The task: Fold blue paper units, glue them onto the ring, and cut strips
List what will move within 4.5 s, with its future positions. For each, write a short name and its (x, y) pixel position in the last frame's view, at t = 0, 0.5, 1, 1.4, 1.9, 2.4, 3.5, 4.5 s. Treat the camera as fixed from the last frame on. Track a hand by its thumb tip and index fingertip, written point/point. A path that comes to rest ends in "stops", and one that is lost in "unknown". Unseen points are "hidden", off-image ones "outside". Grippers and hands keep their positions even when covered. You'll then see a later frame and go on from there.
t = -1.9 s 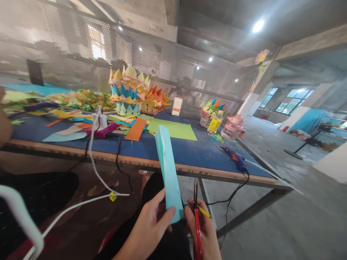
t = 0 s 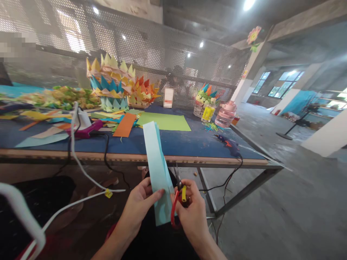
folded light blue paper: (158, 173) (150, 186) (146, 193) (145, 192) (142, 192) (140, 190) (151, 182) (152, 183)
red and yellow scissors: (178, 194) (174, 203) (173, 206) (173, 207) (172, 209) (174, 206) (171, 203) (182, 193)
left hand: (167, 189)/(164, 181) (155, 163)/(153, 165) (137, 150)/(135, 149) (132, 145)/(131, 146) (131, 146)/(129, 143) (128, 139)/(128, 137) (160, 176)/(155, 174) (144, 181)/(149, 180)
right hand: (174, 195)/(179, 185) (169, 206)/(172, 196) (166, 214)/(171, 201) (168, 213)/(170, 202) (167, 213)/(170, 203) (167, 216)/(171, 203) (170, 208)/(171, 198) (172, 195)/(180, 186)

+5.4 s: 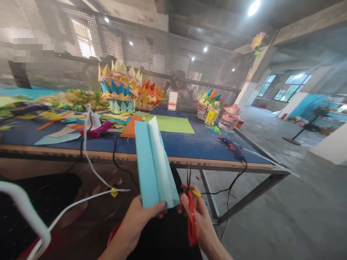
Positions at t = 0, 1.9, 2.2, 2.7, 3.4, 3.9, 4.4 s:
folded light blue paper: (155, 165) (172, 163) (175, 166) (176, 168) (177, 171) (177, 173) (178, 177)
red and yellow scissors: (190, 199) (194, 219) (194, 218) (195, 216) (195, 214) (195, 215) (198, 213)
left hand: (168, 201)/(163, 199) (184, 195)/(178, 197) (186, 198)/(179, 198) (186, 201)/(180, 201) (186, 206)/(182, 204) (187, 209)/(180, 210) (191, 213)/(184, 213)
right hand: (183, 193)/(183, 188) (186, 221)/(185, 225) unknown

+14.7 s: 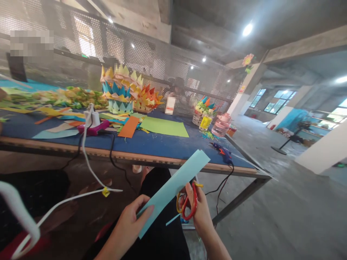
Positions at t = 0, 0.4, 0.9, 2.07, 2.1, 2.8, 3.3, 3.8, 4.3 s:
folded light blue paper: (173, 188) (169, 197) (164, 204) (177, 169) (177, 168) (178, 168) (182, 158) (165, 161) (168, 162)
red and yellow scissors: (192, 195) (190, 193) (212, 178) (237, 186) (238, 185) (238, 186) (236, 188) (205, 189) (188, 189)
thin blue paper offcut: (173, 219) (173, 219) (173, 219) (184, 229) (184, 229) hidden hidden hidden hidden
left hand: (156, 203)/(154, 208) (158, 211)/(157, 215) (146, 216)/(145, 218) (182, 224)/(180, 225) (181, 223)/(180, 225) (174, 230)/(176, 231) (193, 193)/(193, 173) (170, 162)/(171, 163) (173, 178)/(175, 176)
right hand: (187, 183)/(183, 188) (185, 181)/(184, 184) (204, 173)/(206, 172) (226, 178)/(231, 171) (226, 178)/(231, 171) (226, 178)/(232, 171) (224, 178)/(231, 172) (196, 182)/(201, 178) (176, 186)/(185, 181)

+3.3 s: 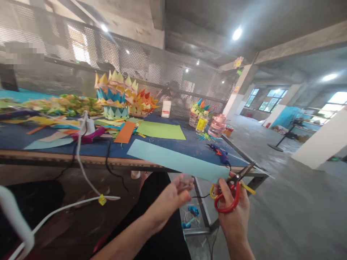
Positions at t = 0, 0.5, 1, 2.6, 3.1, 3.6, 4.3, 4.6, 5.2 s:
folded light blue paper: (178, 161) (161, 166) (165, 166) (165, 166) (164, 166) (163, 168) stops
red and yellow scissors: (232, 188) (202, 191) (185, 192) hidden (175, 224) (171, 220) (173, 221) stops
left hand: (189, 196)/(190, 176) (166, 166)/(167, 167) (170, 182)/(172, 180) (168, 183)/(171, 181) (169, 184)/(170, 184) (168, 188)/(170, 189) (168, 189)/(170, 190) stops
right hand: (220, 179)/(226, 173) (193, 184)/(198, 180) (173, 190)/(182, 184) unknown

